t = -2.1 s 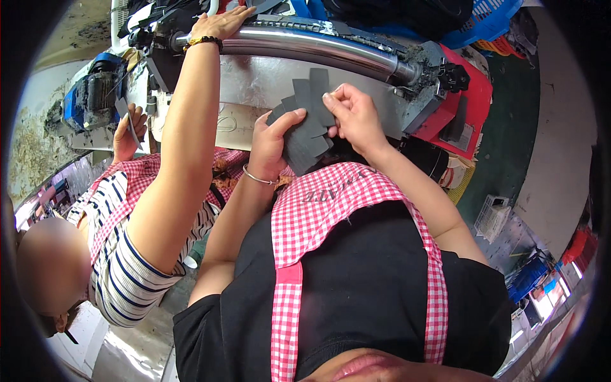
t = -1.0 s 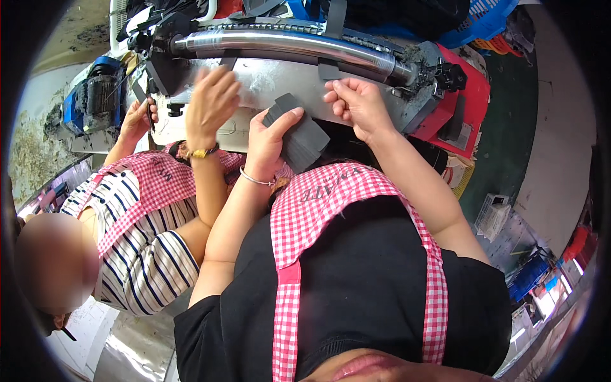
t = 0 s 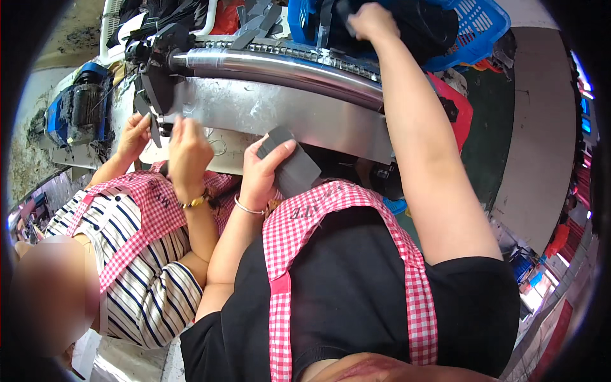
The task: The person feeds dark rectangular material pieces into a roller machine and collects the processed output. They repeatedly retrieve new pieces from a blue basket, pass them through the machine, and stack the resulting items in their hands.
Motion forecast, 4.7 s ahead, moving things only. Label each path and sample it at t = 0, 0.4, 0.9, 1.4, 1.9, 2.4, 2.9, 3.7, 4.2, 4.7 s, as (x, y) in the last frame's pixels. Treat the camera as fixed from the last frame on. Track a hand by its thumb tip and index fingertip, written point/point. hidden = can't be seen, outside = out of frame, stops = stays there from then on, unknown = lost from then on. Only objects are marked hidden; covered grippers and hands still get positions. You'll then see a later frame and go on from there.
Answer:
stack of dark rectangular pieces: (289, 162) (286, 159) (297, 164) (298, 161) (299, 163) (299, 155) (298, 154) (296, 154) (295, 159) (295, 165)
dark rectangular strip: (347, 17) (324, 106) hidden hidden hidden hidden hidden hidden hidden hidden
right hand: (344, 24)/(355, 27) (330, 106)/(325, 114) (316, 131)/(318, 136) (306, 151)/(311, 148) (319, 142)/(322, 143) (317, 136)/(321, 139) (314, 131)/(319, 139) (313, 136)/(317, 139) stops

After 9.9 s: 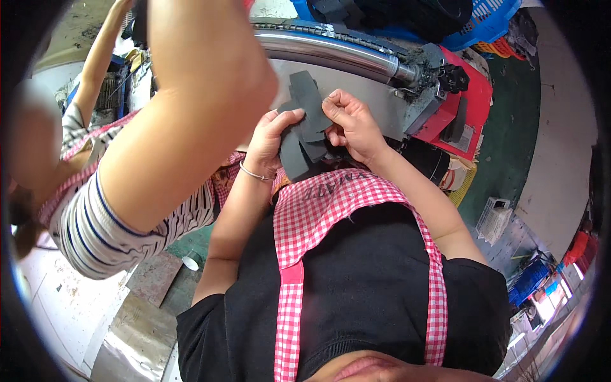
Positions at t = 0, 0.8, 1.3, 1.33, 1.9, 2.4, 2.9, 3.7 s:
left hand: (298, 112)/(306, 111) (297, 106)/(297, 101) (302, 106)/(307, 103) (301, 106)/(306, 103) (307, 103)/(306, 103) (308, 102)/(310, 102) (307, 99)/(316, 99) (302, 104)/(309, 105)
right hand: (325, 101)/(324, 109) (332, 86)/(332, 93) (324, 102)/(322, 111) (323, 102)/(322, 110) (322, 98)/(324, 91) (330, 85)/(331, 91) (327, 93)/(329, 98) (323, 101)/(325, 110)

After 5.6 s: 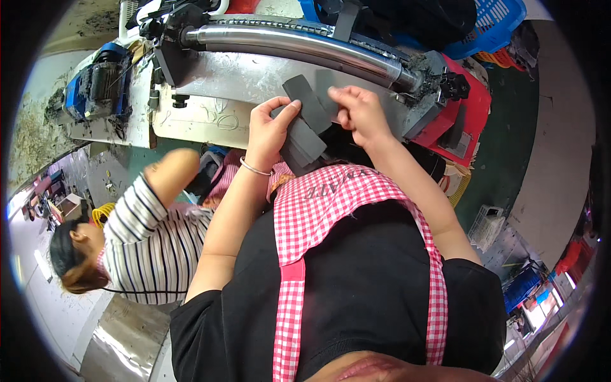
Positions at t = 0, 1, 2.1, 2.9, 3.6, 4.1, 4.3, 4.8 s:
dark rectangular strip: hidden hidden hidden hidden (316, 94) (332, 79) hidden hidden
right hand: (332, 89)/(329, 95) (317, 100)/(318, 104) (312, 115)/(313, 119) (321, 105)/(319, 98) (322, 98)/(325, 103) (335, 81)/(330, 91) (310, 108)/(314, 109) (319, 99)/(318, 103)

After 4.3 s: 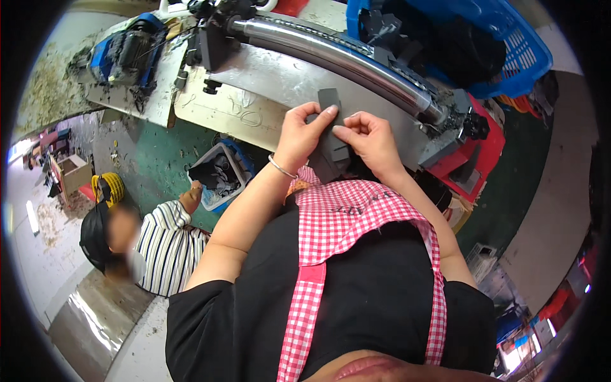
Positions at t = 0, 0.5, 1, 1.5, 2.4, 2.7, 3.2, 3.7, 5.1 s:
stack of dark rectangular pieces: (328, 141) (331, 143) (328, 136) (330, 159) (325, 153) (329, 144) (330, 140) (328, 146) (327, 140)
left hand: (332, 110)/(332, 117) (331, 113)/(332, 117) (329, 114)/(327, 118) (344, 128)/(342, 122) (331, 113)/(330, 118) (334, 109)/(335, 110) (334, 109)/(338, 106) (331, 118)/(335, 117) (336, 113)/(339, 108)
right hand: (341, 122)/(343, 124) (350, 115)/(348, 119) (357, 109)/(354, 110) (357, 110)/(353, 113) (362, 105)/(360, 114) (339, 127)/(340, 128) (348, 124)/(351, 117) (359, 116)/(356, 116) (342, 127)/(340, 126)

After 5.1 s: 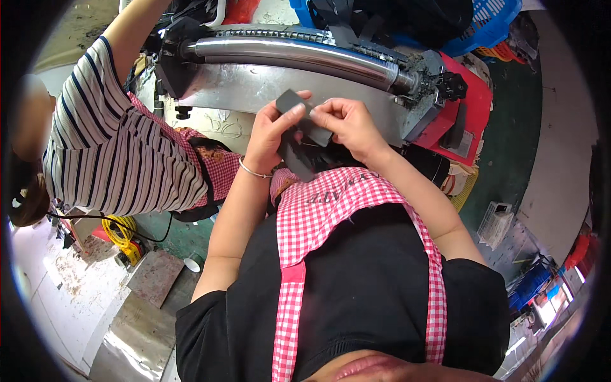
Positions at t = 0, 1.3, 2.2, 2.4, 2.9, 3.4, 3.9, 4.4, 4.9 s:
left hand: (302, 107)/(305, 101) (300, 105)/(295, 112) (294, 101)/(301, 107) (296, 103)/(299, 106) (299, 102)/(302, 106) (292, 101)/(297, 106) (301, 106)/(306, 111) (301, 103)/(303, 110) (297, 101)/(302, 105)
right hand: (312, 119)/(311, 118) (323, 105)/(322, 107) (320, 108)/(320, 107) (318, 107)/(323, 103) (317, 105)/(320, 99) (331, 86)/(332, 94) (325, 102)/(323, 109) (330, 90)/(327, 101) (316, 106)/(322, 95)

